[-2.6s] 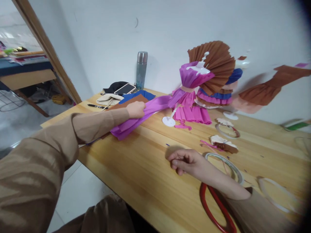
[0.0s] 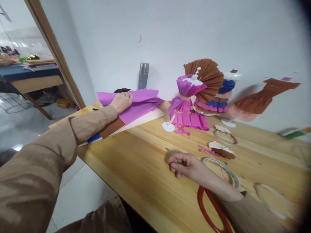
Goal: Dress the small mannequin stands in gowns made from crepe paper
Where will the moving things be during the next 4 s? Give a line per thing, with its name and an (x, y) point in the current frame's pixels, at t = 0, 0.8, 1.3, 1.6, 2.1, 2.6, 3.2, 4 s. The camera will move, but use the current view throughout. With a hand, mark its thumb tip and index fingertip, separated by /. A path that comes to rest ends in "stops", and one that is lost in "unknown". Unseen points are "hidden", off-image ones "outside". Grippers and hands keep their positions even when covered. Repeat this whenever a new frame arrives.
purple crepe paper sheet: (134, 105) (130, 106) (130, 106) (130, 106) (130, 106) (134, 105) (139, 105) (154, 117)
left hand: (127, 99)/(129, 99) (162, 137)/(162, 137) (170, 143)/(167, 144) (148, 133)/(146, 136) (120, 123)/(114, 125) unknown

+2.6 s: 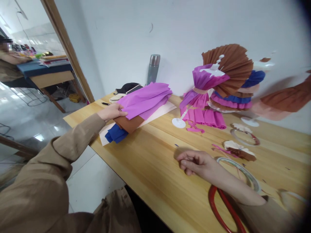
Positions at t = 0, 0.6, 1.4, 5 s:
purple crepe paper sheet: (143, 99) (148, 98) (164, 111) (187, 113)
right hand: (178, 162)/(178, 162) (178, 161)/(179, 163) (177, 161)/(178, 162) (231, 184)/(201, 152)

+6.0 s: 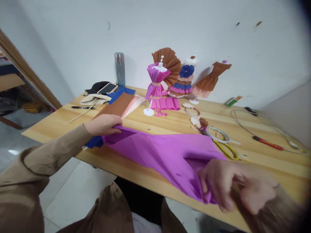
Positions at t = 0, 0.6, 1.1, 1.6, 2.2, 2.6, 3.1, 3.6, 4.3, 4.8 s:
purple crepe paper sheet: (163, 154) (149, 153) (151, 154) (158, 158) (158, 158) (159, 157) (159, 158) (158, 156) (157, 158) (155, 159)
left hand: (121, 130)/(119, 129) (122, 108)/(121, 109) (119, 102)/(121, 101) (125, 128)/(125, 130) (125, 130)/(126, 130) (126, 131)/(128, 131) unknown

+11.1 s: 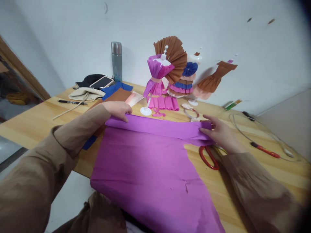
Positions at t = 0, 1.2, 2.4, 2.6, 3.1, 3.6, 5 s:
purple crepe paper sheet: (151, 170) (152, 169) (155, 155) (154, 155) (155, 156) (156, 159) (157, 153)
left hand: (127, 121)/(125, 118) (128, 128)/(132, 125) (136, 132)/(128, 130) (132, 121)/(132, 120) (128, 126)/(127, 123) (127, 128)/(123, 127) (133, 140)/(131, 141)
right hand: (200, 127)/(201, 116) (183, 130)/(176, 126) (180, 135)/(174, 128) (178, 128)/(178, 131) (182, 128)/(179, 129) (183, 129)/(176, 117) (190, 133)/(177, 128)

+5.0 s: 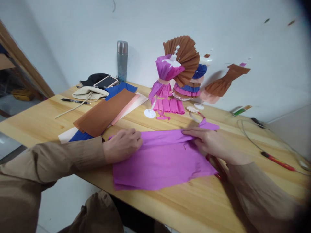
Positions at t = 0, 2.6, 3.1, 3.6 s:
purple crepe paper sheet: (161, 159) (106, 106) (122, 104) (115, 115)
left hand: (136, 143)/(134, 144) (94, 100)/(91, 103) (111, 120)/(113, 118) (108, 89)/(108, 91)
right hand: (197, 138)/(182, 132) (161, 165)/(145, 161) (161, 164)/(144, 158) (161, 163)/(144, 154)

